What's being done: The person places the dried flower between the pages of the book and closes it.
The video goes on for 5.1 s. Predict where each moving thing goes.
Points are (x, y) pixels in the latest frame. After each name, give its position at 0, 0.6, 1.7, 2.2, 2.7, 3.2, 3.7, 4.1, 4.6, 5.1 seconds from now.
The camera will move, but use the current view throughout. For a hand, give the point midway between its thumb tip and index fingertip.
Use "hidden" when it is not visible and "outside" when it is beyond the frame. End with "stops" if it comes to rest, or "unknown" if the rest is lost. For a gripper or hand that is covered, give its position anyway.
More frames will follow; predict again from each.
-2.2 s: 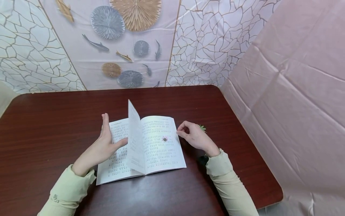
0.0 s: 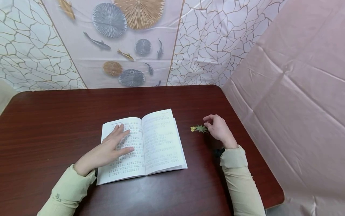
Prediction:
green dried maple leaf: (199, 128) (199, 128) (198, 128) (198, 128) (198, 127) (197, 126) (194, 126) (191, 127) (186, 128) (180, 131)
right hand: (207, 122) (205, 129) (205, 130) (205, 130) (205, 129) (205, 128) (202, 127) (199, 128) (194, 130) (188, 132)

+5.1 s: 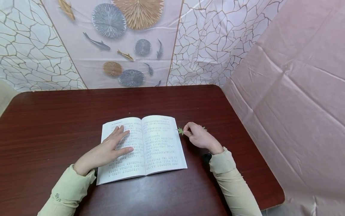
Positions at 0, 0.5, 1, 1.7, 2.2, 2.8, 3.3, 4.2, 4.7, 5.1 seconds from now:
green dried maple leaf: (180, 131) (174, 133) (171, 136) (170, 136) (170, 137) (169, 136) (168, 137) stops
right hand: (188, 132) (182, 134) (179, 136) (178, 136) stops

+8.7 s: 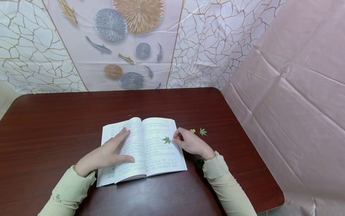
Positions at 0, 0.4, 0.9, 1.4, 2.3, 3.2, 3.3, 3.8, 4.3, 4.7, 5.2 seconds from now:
left hand: (137, 143) (136, 152) (132, 141) (134, 138) (139, 148) (134, 141) (134, 139) (135, 130) (153, 149) (149, 151) unknown
right hand: (177, 139) (177, 139) (178, 140) (181, 138) (182, 139) (181, 139) (181, 139) (184, 137) (192, 134) (203, 128) (211, 129)

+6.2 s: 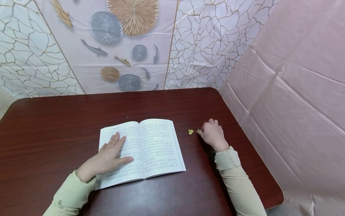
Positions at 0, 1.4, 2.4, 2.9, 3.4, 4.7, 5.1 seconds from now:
green dried maple leaf: (199, 131) (200, 130) (200, 130) (200, 130) (201, 130) (195, 127) (194, 127)
right hand: (203, 133) (205, 131) (204, 133) (205, 131) (205, 130) (201, 127) (201, 126)

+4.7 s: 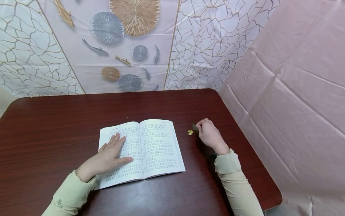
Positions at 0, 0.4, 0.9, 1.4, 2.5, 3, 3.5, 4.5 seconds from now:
green dried maple leaf: (195, 128) (194, 127) (192, 127) (189, 128) (185, 129) (181, 130) (178, 130) (170, 135)
right hand: (201, 127) (200, 127) (198, 126) (195, 126) (191, 128) (188, 129) (184, 129) (177, 135)

